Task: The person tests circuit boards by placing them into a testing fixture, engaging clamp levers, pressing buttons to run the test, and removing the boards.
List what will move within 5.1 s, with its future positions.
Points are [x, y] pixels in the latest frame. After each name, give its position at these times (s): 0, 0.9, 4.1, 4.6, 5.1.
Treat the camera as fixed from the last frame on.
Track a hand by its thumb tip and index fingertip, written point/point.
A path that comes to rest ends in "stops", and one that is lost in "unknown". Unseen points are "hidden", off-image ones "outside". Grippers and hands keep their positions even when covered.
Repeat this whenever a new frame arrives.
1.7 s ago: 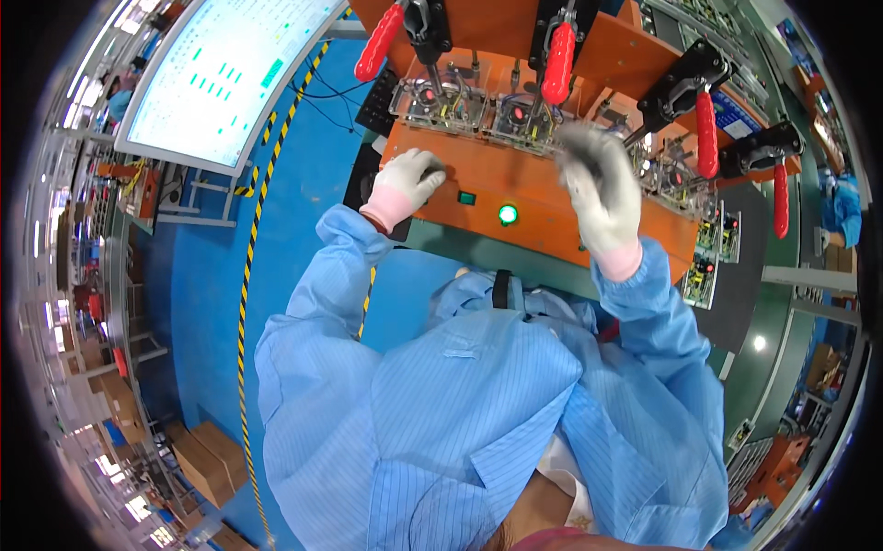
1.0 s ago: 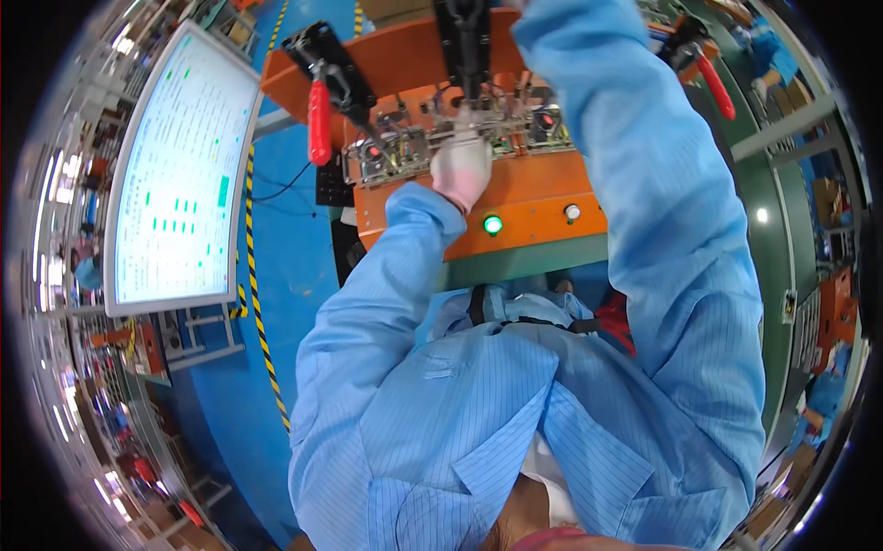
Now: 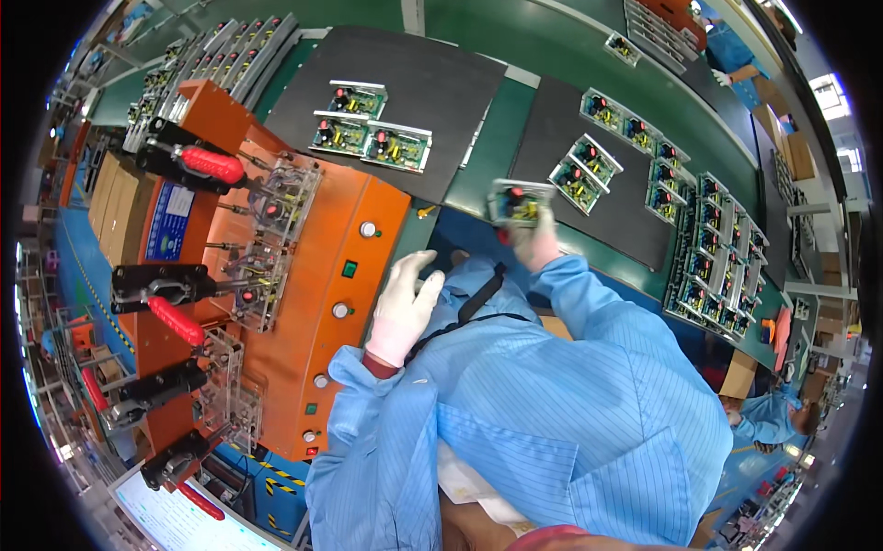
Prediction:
circuit board in metal frame: [520, 204] [567, 172] hidden hidden hidden
circuit board in metal frame: [397, 146] [403, 146] hidden [242, 362] [242, 362]
left hand: [436, 275]/[425, 251] [396, 300]/[391, 287] [282, 354]/[268, 342] [315, 333]/[307, 320] [284, 258]/[314, 262]
right hand: [539, 208]/[527, 204] [436, 132]/[437, 128] unknown

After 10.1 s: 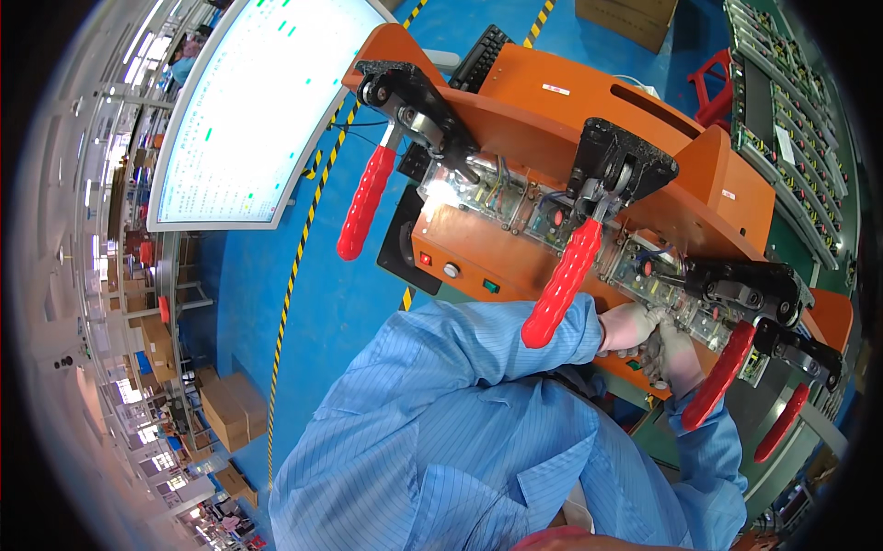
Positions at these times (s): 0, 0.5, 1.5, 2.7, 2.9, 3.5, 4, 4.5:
left hand: [661, 309]/[651, 335] [660, 309]/[651, 335] [658, 310]/[650, 334] [659, 305]/[646, 333] [659, 300]/[646, 329] [657, 299]/[639, 323] [584, 354]/[561, 364] [573, 344]/[559, 343]

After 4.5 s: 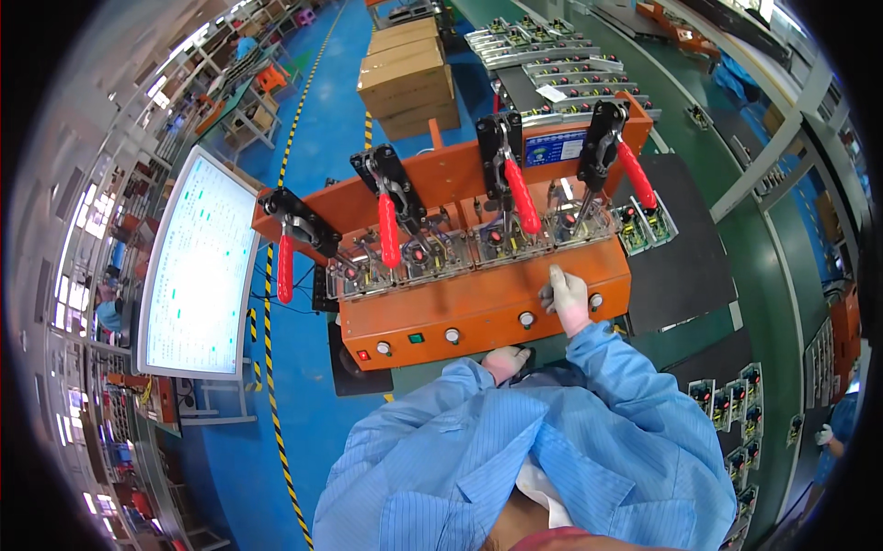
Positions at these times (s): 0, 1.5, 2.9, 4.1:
right hand: [557, 266]/[547, 292] [530, 343]/[529, 363] [526, 342]/[527, 354] [536, 343]/[537, 361]

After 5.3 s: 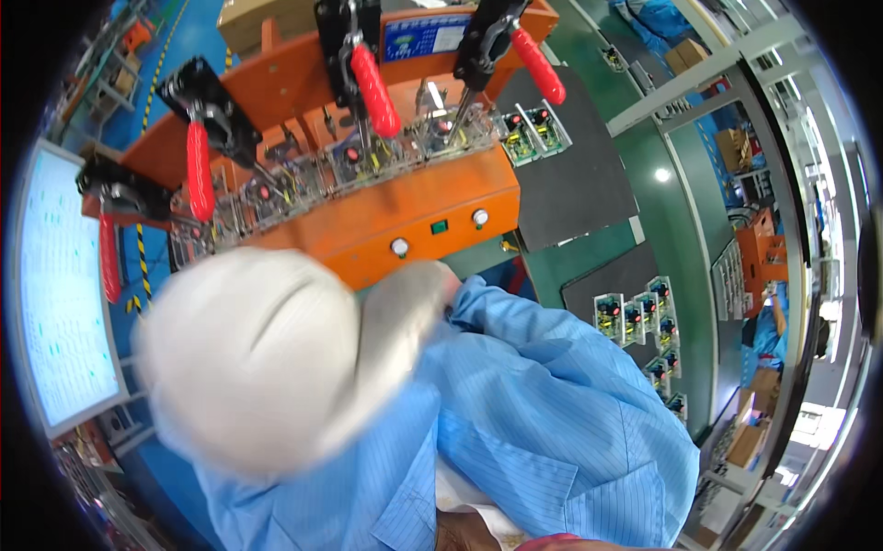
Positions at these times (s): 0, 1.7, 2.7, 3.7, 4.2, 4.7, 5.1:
left hand: [405, 295]/[354, 311] [358, 291]/[359, 314] stops

